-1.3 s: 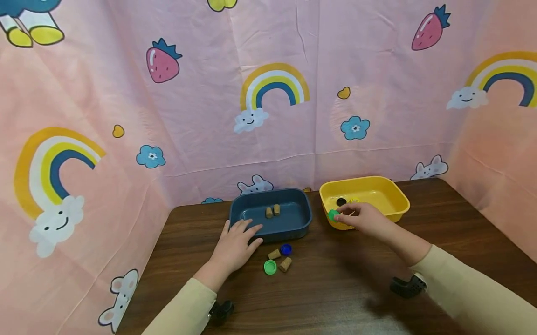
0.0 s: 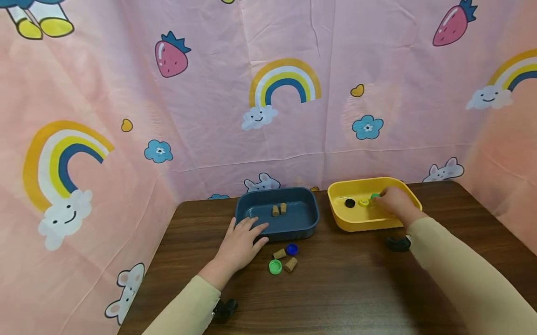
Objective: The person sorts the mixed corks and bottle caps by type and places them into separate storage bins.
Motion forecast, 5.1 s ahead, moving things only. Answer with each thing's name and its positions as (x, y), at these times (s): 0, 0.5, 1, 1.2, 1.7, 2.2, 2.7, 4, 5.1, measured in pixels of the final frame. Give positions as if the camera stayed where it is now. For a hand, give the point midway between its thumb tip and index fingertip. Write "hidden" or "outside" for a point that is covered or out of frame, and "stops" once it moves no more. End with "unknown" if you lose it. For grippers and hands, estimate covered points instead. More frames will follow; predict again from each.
brown cork: (291, 264) (291, 264) (291, 264) (291, 264) (291, 264) (291, 264) (291, 264) (291, 264) (318, 252)
right hand: (369, 198) (368, 203) (367, 193) (361, 190) (350, 207) (315, 238) (294, 258) (283, 267) (309, 252)

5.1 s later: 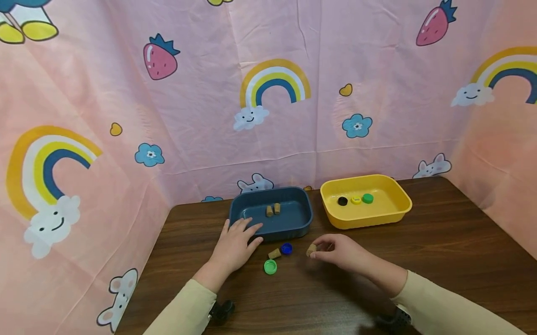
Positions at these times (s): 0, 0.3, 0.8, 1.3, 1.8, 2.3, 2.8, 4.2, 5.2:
brown cork: (311, 250) (320, 242) (337, 215) (343, 204) (345, 210) (344, 210) (305, 192) (285, 206) (286, 207)
right hand: (303, 250) (312, 242) (326, 217) (333, 205) (336, 213) (336, 213) (297, 195) (276, 206) (285, 237)

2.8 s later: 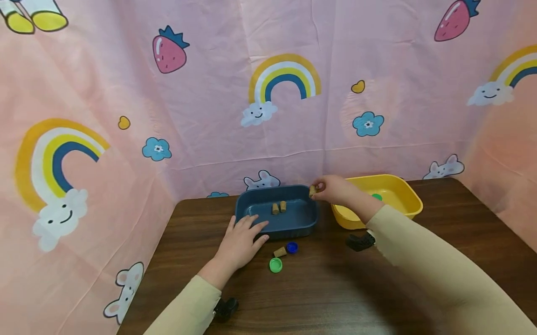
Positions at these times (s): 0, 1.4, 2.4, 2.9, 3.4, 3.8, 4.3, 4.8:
brown cork: (313, 191) (291, 204) stops
right hand: (304, 194) (283, 204) (292, 236) (290, 243) (285, 248) (281, 248) (285, 249) (288, 247)

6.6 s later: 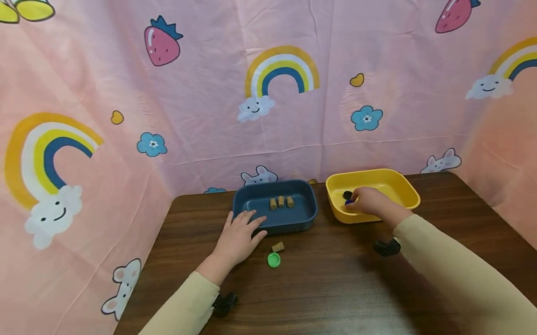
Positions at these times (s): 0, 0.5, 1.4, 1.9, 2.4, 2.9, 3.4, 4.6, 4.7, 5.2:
light green bottle cap: (274, 260) (274, 260) (274, 260) (274, 260) (274, 260) (274, 260) (274, 260) (275, 259) (277, 256) (299, 241)
right hand: (340, 207) (344, 210) (343, 195) (344, 216) (322, 228) (292, 240) (268, 258) (264, 258) (266, 256) (290, 240)

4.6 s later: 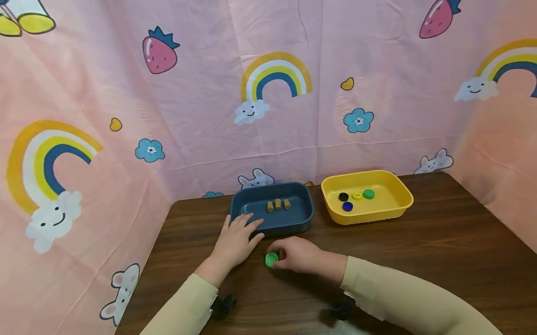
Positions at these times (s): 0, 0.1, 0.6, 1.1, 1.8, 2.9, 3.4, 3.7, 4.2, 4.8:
light green bottle cap: (272, 260) (274, 257) (296, 242) (330, 226) (353, 205) (361, 205) stops
right hand: (261, 260) (263, 257) (286, 241) (320, 226) (343, 205) (352, 203) (352, 202) (348, 198) (336, 212) (292, 240)

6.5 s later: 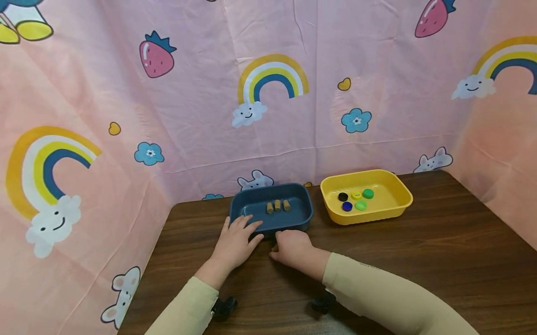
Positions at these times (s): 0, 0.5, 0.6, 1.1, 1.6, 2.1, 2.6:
brown cork: (275, 248) (284, 242) (285, 240) (280, 226) (275, 214) (272, 217) (272, 219)
right hand: (267, 250) (272, 245) (273, 242) (268, 227) (264, 216) (263, 218) (262, 220)

